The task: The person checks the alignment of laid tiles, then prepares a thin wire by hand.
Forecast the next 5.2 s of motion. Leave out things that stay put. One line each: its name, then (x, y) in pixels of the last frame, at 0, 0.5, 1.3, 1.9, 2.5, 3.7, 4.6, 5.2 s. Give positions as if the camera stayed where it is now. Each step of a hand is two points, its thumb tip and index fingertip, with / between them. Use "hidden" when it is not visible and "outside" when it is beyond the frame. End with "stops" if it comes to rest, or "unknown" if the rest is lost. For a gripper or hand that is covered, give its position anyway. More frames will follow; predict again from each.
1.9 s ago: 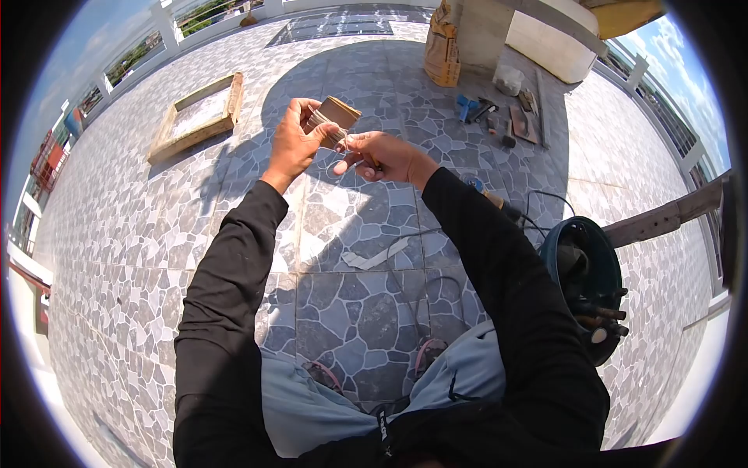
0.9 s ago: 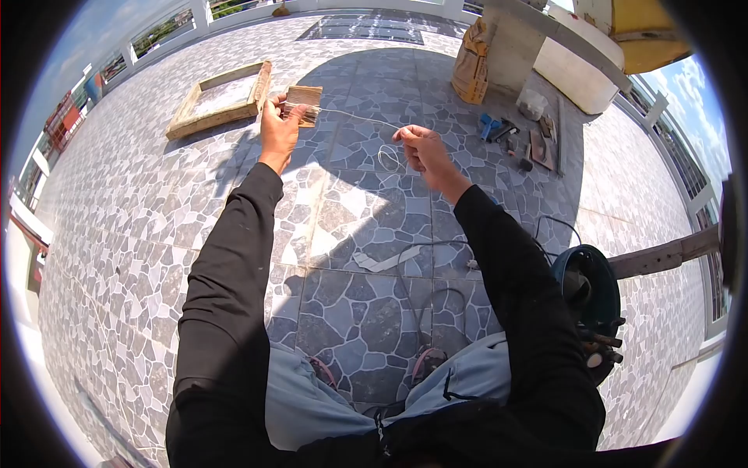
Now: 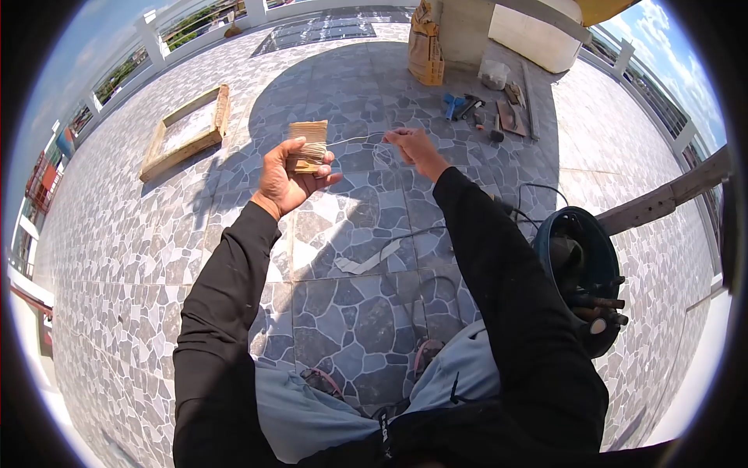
flat brown spool wound with string: (307, 146) (277, 143) (259, 164) (234, 201) (182, 279) (270, 257) stops
thin white string: (355, 138) (347, 137) (334, 155) (328, 181) (321, 223) (304, 216) (329, 192) (325, 195)
left hand: (299, 136)/(327, 135) (293, 140)/(295, 147) (278, 164)/(280, 165) (245, 198)/(245, 200) (179, 268)/(181, 272) (173, 256)/(169, 259) (265, 205)/(263, 210) (260, 212)/(257, 218)
right hand: (388, 135)/(386, 142) (390, 129)/(389, 136) (388, 136)/(389, 144) (387, 159)/(392, 163) (425, 178)/(432, 181) (416, 168)/(424, 174) (391, 179)/(396, 186) (387, 175)/(395, 183)

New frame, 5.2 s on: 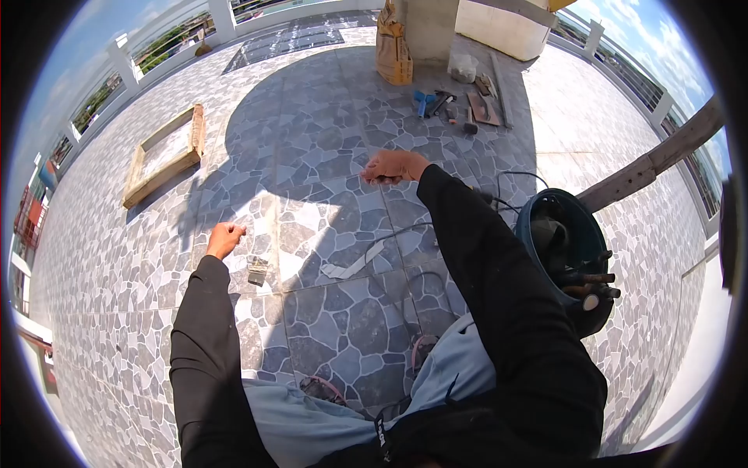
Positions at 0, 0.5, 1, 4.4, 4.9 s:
thin white string: (304, 204) (322, 190) (308, 203) (242, 264) (241, 251)
left hand: (242, 227)/(240, 233) (303, 189)/(300, 177) (300, 200)/(303, 205) (239, 264)/(237, 264) (239, 252)/(239, 252)
right hand: (361, 177)/(370, 184) (339, 193)/(346, 192) (319, 205)/(326, 206) unknown

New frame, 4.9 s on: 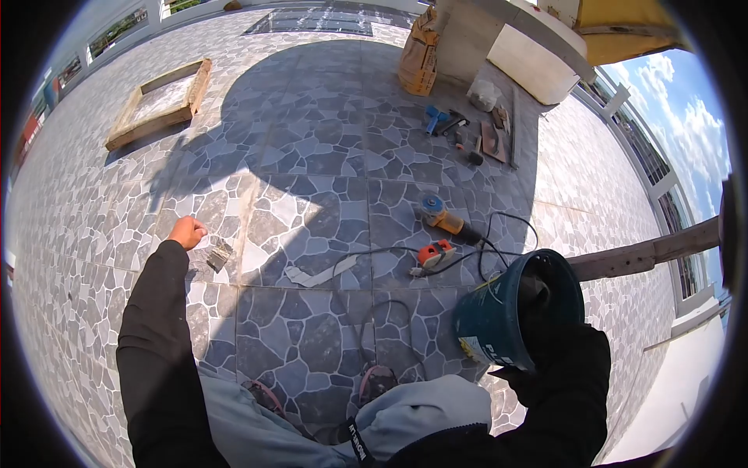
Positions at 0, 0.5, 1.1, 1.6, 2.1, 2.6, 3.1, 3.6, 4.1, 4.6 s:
thin white string: (206, 232) (242, 187) (263, 149) (247, 63) (274, 65) (297, 92) (284, 102) (301, 108) (311, 221) (294, 225)
metal nail: hidden hidden (322, 60) (307, 74) (303, 69) (319, 64) (315, 89) hidden hidden hidden
left hand: (203, 233)/(204, 232) (236, 192)/(243, 185) (262, 87)/(269, 88) (249, 64)/(257, 61) (258, 74)/(273, 64) (279, 109)/(291, 104) (259, 122)/(266, 124) (273, 122)/(281, 121) (198, 234)/(196, 236) (156, 236)/(152, 239)

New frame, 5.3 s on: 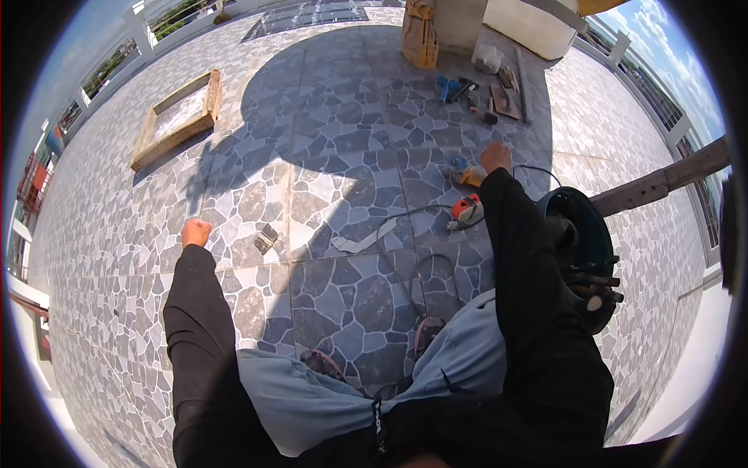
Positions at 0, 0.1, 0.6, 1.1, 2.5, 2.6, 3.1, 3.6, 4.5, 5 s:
thin white string: (345, 191) (346, 192) (346, 189) (355, 193) (345, 185) (345, 186) (351, 184) (347, 181) (337, 144) (264, 207)
left hand: (208, 225)/(205, 228) (208, 225)/(204, 228) (212, 228)/(211, 231) (221, 232)/(222, 235) (232, 221)/(230, 226) (229, 221)/(228, 225) (243, 214)/(245, 216) (237, 208)/(234, 210) (336, 136)/(337, 146) (259, 203)/(268, 202)
right hand: (487, 151)/(488, 153) (487, 151)/(489, 152) (484, 151)/(484, 153) (481, 150)/(479, 155) (463, 162)/(466, 165) (466, 163)/(469, 166) (462, 159)/(464, 161) (461, 164)/(462, 168) (334, 152)/(342, 150) (276, 228)/(273, 222)

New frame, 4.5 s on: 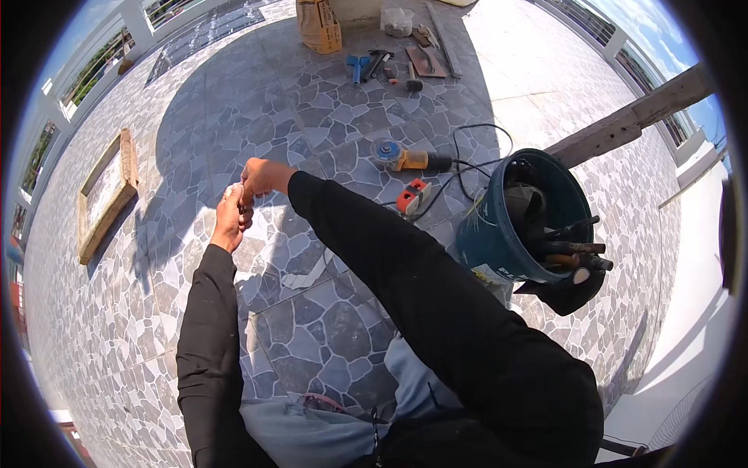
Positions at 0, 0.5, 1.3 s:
thin white string: (242, 191) (186, 312) hidden
left hand: (238, 182)/(243, 194) (180, 310)/(188, 305) unknown
right hand: (242, 201)/(250, 193) (204, 334)/(202, 322) unknown

